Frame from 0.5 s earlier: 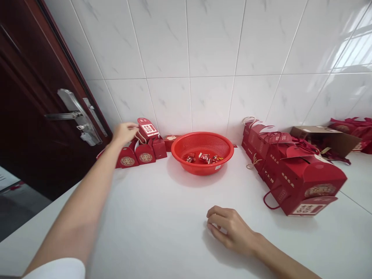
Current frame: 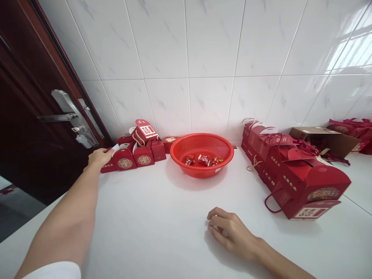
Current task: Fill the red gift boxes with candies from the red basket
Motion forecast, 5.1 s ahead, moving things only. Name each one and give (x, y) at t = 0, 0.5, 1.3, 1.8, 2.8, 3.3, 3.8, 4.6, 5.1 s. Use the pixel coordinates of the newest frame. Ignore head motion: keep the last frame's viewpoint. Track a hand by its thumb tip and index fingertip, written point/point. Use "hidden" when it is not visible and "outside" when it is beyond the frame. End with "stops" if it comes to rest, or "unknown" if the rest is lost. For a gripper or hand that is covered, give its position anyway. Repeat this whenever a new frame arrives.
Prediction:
red gift box with round gold emblem: (102, 153) (101, 149) (232, 191) (226, 192) (208, 198) (208, 201) (207, 198) (202, 204) (207, 197)
right hand: (213, 228)/(211, 236) (213, 229)/(211, 236) (248, 180)/(240, 178) (221, 198)/(228, 175) (231, 193)/(225, 189) (218, 206)/(222, 190) (217, 200)/(220, 178) (215, 220)/(215, 189) (221, 204)/(222, 180)

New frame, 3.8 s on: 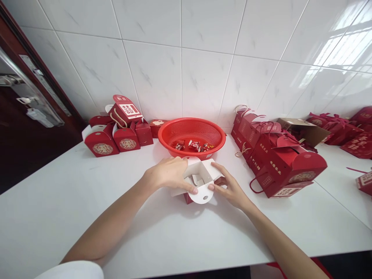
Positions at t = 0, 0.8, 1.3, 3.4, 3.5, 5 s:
red gift box with round gold emblem: (199, 183) (193, 190) (198, 183) (187, 179) stops
right hand: (208, 185)/(210, 164) (206, 203)/(207, 175) (212, 188)/(213, 166) (198, 133)/(203, 136) (199, 132)/(202, 134) (208, 126)/(210, 127)

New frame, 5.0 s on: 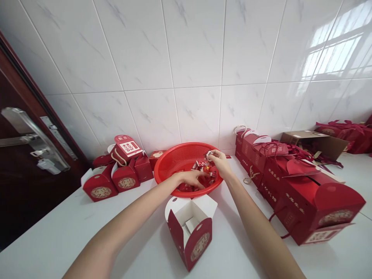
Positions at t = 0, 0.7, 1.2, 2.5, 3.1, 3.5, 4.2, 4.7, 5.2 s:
small dark red candy with white label: (210, 156) (211, 154) (212, 152) (213, 149) (220, 144) (224, 142) (216, 147) (217, 145) (224, 142)
red and gold snack packet: hidden hidden hidden hidden hidden hidden (192, 164) (211, 140) (218, 135)
left hand: (203, 191)/(212, 185) (198, 174)/(200, 176) (189, 167)/(192, 162) (193, 187)/(198, 190) (203, 182)/(211, 176) (205, 181)/(210, 179) (182, 164)/(188, 164) (201, 159)/(204, 148) (202, 187)/(210, 175)
right hand: (207, 157)/(210, 156) (210, 153)/(211, 154) (207, 149)/(211, 151) (208, 150)/(210, 150) (215, 145)/(215, 143) (219, 143)/(219, 141) (214, 145)/(216, 149) (213, 144)/(216, 147) (221, 139)/(224, 143)

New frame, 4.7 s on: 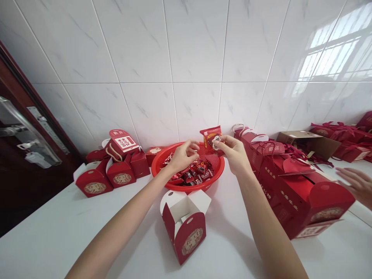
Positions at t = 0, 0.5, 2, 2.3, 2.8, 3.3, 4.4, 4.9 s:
red gift box with round gold emblem: (185, 225) (185, 225) (185, 225) (185, 225) (185, 225) (185, 225) (184, 237) (182, 237)
small dark red candy with white label: (216, 143) (224, 140) (222, 142) (222, 142) (219, 145) (204, 156) hidden hidden
red and gold snack packet: (210, 137) (218, 133) (216, 134) (217, 135) (213, 138) (198, 148) (180, 217) (174, 234)
left hand: (199, 156)/(202, 146) (199, 184)/(207, 172) unknown
right hand: (212, 141)/(215, 144) (220, 137)/(224, 140) (219, 139)/(221, 143) (219, 139)/(221, 144) (215, 142)/(217, 146) (199, 154)/(204, 159) (185, 210)/(176, 213) (182, 240)/(192, 246)

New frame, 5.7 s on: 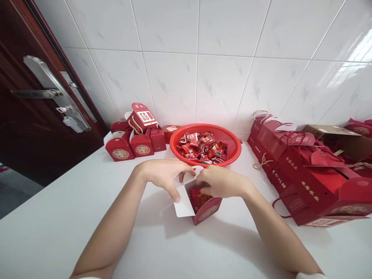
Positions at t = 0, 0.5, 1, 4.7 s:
left hand: (179, 204)/(195, 180) (184, 210)/(200, 184) (197, 195)/(197, 180) (144, 107)/(142, 110)

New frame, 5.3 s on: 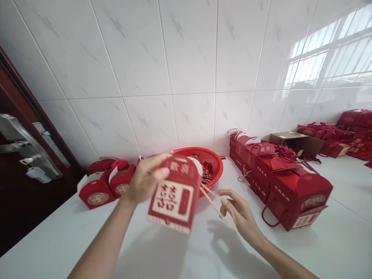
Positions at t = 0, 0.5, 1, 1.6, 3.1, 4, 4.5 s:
red gift box with cream label and rope handle: (176, 194) (213, 228) (204, 236) (196, 226) stops
left hand: (168, 168)/(173, 166) (222, 236)/(214, 240) (214, 220)/(211, 232) (182, 248)/(193, 217) (184, 185)/(183, 182) (175, 168)/(177, 162) (174, 164)/(177, 160)
right hand: (222, 197)/(215, 197) (222, 214)/(219, 200) (222, 230)/(210, 238) (210, 240)/(211, 206) (194, 173)/(195, 172) (199, 161)/(202, 162) (197, 170)/(198, 172)

